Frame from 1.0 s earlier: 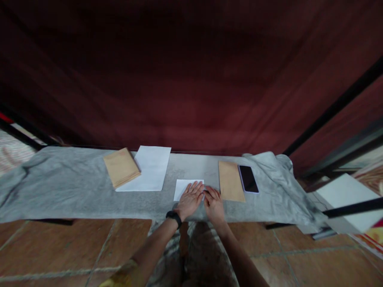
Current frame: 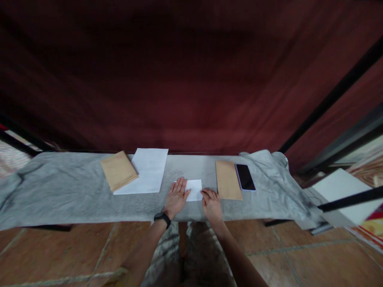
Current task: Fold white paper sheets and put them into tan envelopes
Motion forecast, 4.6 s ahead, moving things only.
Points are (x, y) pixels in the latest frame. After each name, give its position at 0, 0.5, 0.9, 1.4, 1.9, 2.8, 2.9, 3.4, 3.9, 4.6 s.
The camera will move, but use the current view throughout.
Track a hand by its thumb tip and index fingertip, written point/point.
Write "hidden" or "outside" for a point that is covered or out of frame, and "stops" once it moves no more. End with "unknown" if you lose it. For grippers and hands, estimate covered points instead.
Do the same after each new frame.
folded white paper sheet: (188, 190) (188, 190) (188, 190) (188, 191) (187, 191) (184, 198) (181, 195) (187, 191) (187, 194) (186, 194)
left hand: (189, 192)/(187, 181) (183, 198)/(178, 186) (182, 198)/(179, 185) (180, 200)/(180, 190) (197, 198)/(200, 193) unknown
right hand: (205, 198)/(199, 193) (203, 196)/(199, 191) (188, 197)/(188, 187) (201, 190)/(201, 182) (205, 190)/(200, 187) (203, 190)/(197, 190) (201, 193)/(196, 193) (201, 188)/(200, 185) (200, 191)/(199, 184) (185, 195)/(184, 187)

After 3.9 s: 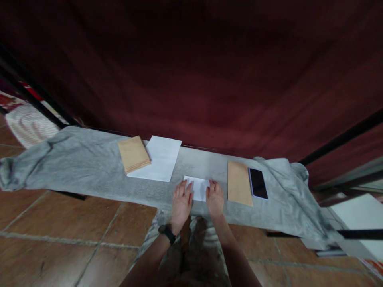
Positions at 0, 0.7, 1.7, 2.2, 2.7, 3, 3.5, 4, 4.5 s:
left hand: (191, 194)/(192, 184) (196, 196)/(199, 181) (193, 198)/(187, 183) (201, 192)/(199, 181) (194, 190)/(193, 178) (190, 191)/(194, 179) (193, 190)/(195, 179) (194, 190)/(193, 178) (185, 192)/(182, 179)
right hand: (209, 188)/(209, 181) (195, 190)/(194, 181) (203, 198)/(207, 185) (204, 196)/(207, 184) (202, 191)/(205, 182) (191, 189)/(194, 179) (199, 192)/(203, 181) (205, 194)/(210, 183) (207, 195)/(211, 183)

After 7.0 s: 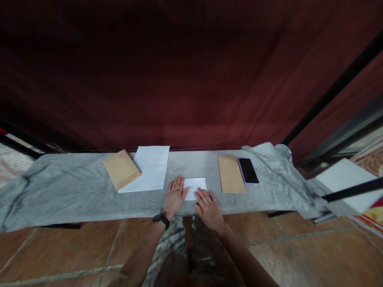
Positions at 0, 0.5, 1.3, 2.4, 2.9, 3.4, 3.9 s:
left hand: (188, 190)/(184, 179) (183, 201)/(184, 190) (183, 194)/(184, 194) (185, 189)/(188, 179) (197, 197)/(199, 186) (189, 191)/(189, 181) (186, 189)/(183, 179)
right hand: (197, 205)/(195, 193) (198, 205)/(197, 192) (207, 196)/(202, 192) (206, 189)/(205, 184) (200, 189)/(199, 183) (196, 190)/(198, 180) (192, 186)/(195, 179)

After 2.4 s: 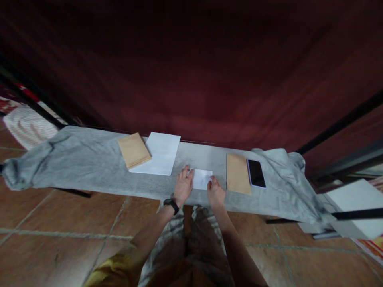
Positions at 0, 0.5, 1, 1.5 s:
left hand: (191, 180)/(195, 170) (201, 189)/(204, 179) (194, 182)/(195, 173) (191, 180)/(189, 170)
right hand: (211, 183)/(210, 178) (205, 182)/(204, 177) (201, 183)/(204, 174) (197, 178)/(201, 172)

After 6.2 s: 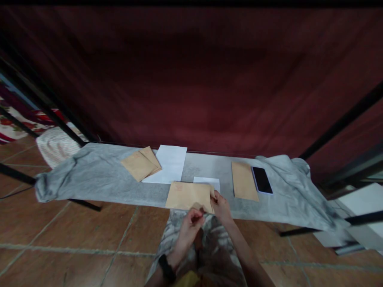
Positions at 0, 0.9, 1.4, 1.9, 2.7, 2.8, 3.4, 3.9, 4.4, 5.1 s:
folded white paper sheet: (208, 183) (208, 183) (208, 183) (208, 183) (208, 183) (208, 183) (206, 185) (215, 180) (213, 195) (211, 194)
tan envelope: (190, 197) (196, 199) (198, 205) (202, 207) (184, 200) (183, 199) (176, 202) (176, 202) (177, 205) (190, 201)
left hand: (205, 218)/(202, 211) (203, 210)/(202, 187) (204, 218)/(212, 198) (194, 214)/(203, 198) (183, 209)/(188, 189) (182, 208)/(183, 187) (177, 211)/(174, 191) (176, 212)/(174, 191) (179, 216)/(178, 191) (189, 214)/(193, 189)
right hand: (209, 198)/(208, 197) (224, 198)/(219, 196) unknown

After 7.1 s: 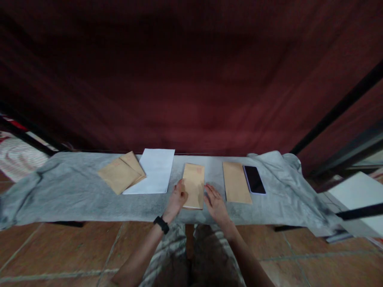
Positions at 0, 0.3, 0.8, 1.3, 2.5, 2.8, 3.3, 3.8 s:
left hand: (184, 194)/(185, 181) (200, 189)/(201, 179) (204, 181)/(204, 171) (198, 197)/(199, 185) (185, 204)/(188, 191) (186, 204)/(188, 191) (200, 183)/(199, 174) (203, 181)/(205, 172)
right hand: (207, 198)/(204, 188) (201, 201)/(198, 192) (202, 200)/(198, 190) (203, 191)/(199, 183) (196, 187)/(195, 177) (197, 194)/(197, 183) (199, 196)/(197, 186) (200, 195)/(198, 186)

